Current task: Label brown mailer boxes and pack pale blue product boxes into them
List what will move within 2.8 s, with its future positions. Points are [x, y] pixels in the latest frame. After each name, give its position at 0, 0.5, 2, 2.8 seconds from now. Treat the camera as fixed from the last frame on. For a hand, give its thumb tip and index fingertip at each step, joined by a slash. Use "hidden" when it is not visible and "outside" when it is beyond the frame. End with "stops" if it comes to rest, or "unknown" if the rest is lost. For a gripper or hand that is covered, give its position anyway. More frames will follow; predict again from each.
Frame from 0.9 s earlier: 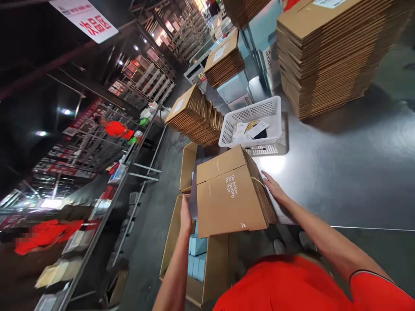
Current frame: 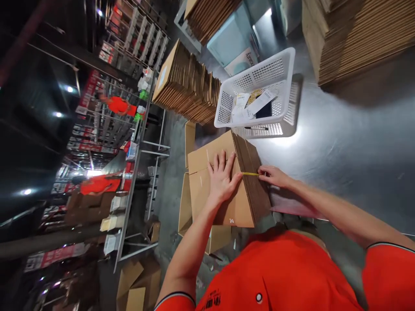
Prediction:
yellow plastic strap: [250, 175] [251, 176] [257, 167] [256, 170]
right hand: [259, 177]/[260, 178] [261, 178]/[257, 179] [257, 170]/[265, 171] [255, 167]/[260, 172]

